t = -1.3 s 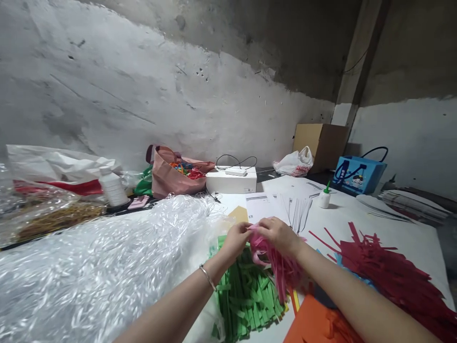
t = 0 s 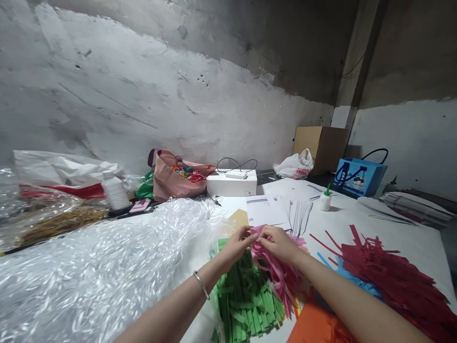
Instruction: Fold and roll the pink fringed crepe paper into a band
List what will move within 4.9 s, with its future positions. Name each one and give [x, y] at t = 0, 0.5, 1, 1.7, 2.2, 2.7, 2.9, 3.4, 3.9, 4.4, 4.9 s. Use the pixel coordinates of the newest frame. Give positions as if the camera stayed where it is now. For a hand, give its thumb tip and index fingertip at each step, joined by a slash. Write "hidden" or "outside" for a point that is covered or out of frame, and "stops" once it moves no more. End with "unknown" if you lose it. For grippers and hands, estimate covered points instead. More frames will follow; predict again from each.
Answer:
pink fringed crepe paper sheet: [273, 253] [269, 246] [274, 251] [291, 237] [325, 217] outside outside hidden hidden hidden hidden
left hand: [258, 234]/[257, 231] [260, 237]/[258, 234] [258, 241]/[257, 235] [254, 242]/[255, 244] [247, 221]/[242, 214] [334, 331]/[327, 265] outside unknown
right hand: [257, 238]/[260, 244] [263, 237]/[260, 228] [257, 235]/[260, 235] [290, 209]/[293, 208] [335, 196]/[337, 196] outside unknown

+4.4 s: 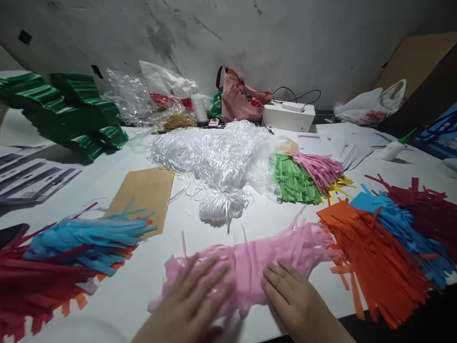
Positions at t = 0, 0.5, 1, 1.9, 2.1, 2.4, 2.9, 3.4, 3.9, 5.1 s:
pink fringed crepe paper sheet: [247, 270] [251, 270] [257, 261] [259, 253] [259, 252] [260, 250] [247, 257] [258, 251] [258, 256] [257, 260]
left hand: [218, 306]/[235, 286] [191, 310]/[211, 301] [271, 308]/[279, 292] [243, 247]/[240, 261] [243, 247]/[241, 260] [241, 260]/[253, 259] [190, 279]/[195, 263] [247, 267]/[254, 268] [238, 265]/[243, 277] [243, 272]/[250, 280]
right hand: [277, 292]/[259, 282] [288, 297]/[272, 288] [291, 297]/[274, 296] [277, 243]/[273, 238] [279, 259]/[266, 257] [276, 267]/[262, 265] [279, 274]/[264, 262] [274, 266]/[261, 257] [280, 263]/[273, 266] [275, 267]/[268, 278]

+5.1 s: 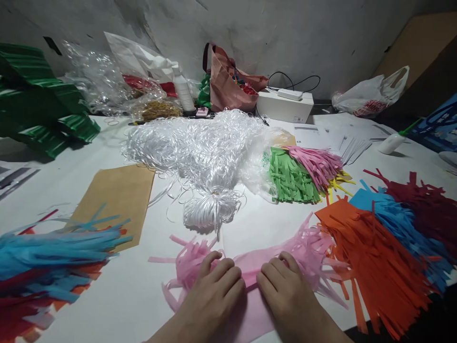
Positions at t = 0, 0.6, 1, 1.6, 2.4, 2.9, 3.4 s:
pink fringed crepe paper sheet: [251, 273] [255, 272] [251, 271] [254, 273] [256, 271] [264, 236] [449, 236]
pink fringed crepe paper sheet: [253, 314] [253, 314] [253, 314] [253, 314] [253, 314] [273, 293] [280, 277]
left hand: [235, 289]/[243, 298] [232, 273]/[234, 282] [236, 287]/[242, 292] [234, 280]/[244, 284] [245, 271]/[245, 284] [254, 308]/[268, 283] [252, 273]/[265, 260]
right hand: [271, 283]/[263, 295] [278, 257]/[276, 264] [265, 275]/[262, 291] [276, 276]/[266, 281] [277, 270]/[266, 278] [291, 234]/[281, 240] outside

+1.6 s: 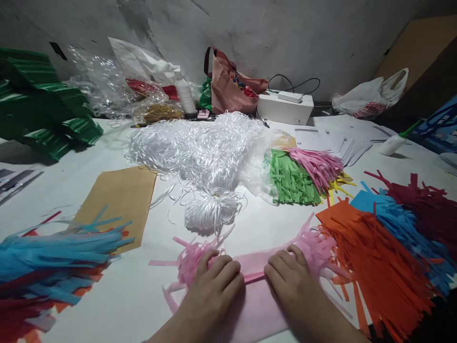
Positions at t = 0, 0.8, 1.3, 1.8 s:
pink fringed crepe paper sheet: [254, 275] [257, 273] [264, 238] [449, 238]
pink fringed crepe paper sheet: [257, 313] [257, 313] [273, 294] [280, 278]
left hand: [234, 283]/[244, 286] [246, 273]/[245, 286] [254, 311]/[268, 285] [252, 275]/[266, 262]
right hand: [277, 278]/[267, 284] [277, 272]/[267, 281] [292, 236]/[281, 242] outside

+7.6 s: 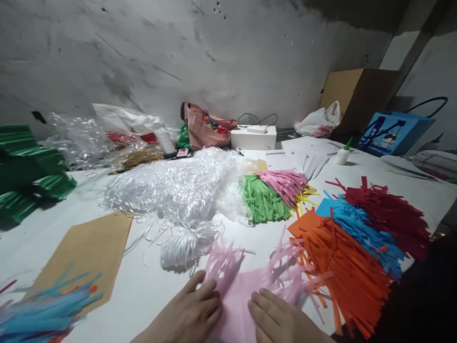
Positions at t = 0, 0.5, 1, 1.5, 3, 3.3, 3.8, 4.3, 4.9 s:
pink fringed crepe paper sheet: [241, 297] [242, 303] [243, 302] [248, 296] [246, 310] [240, 309] [240, 320] [244, 315] [236, 319]
right hand: [264, 319]/[256, 327] [272, 334]/[255, 335] [266, 304]/[267, 319] [268, 282]/[269, 291] [268, 289]/[270, 299] [261, 311]/[248, 313] [260, 314]/[254, 328] [265, 294]/[267, 307] [244, 317]/[245, 331]

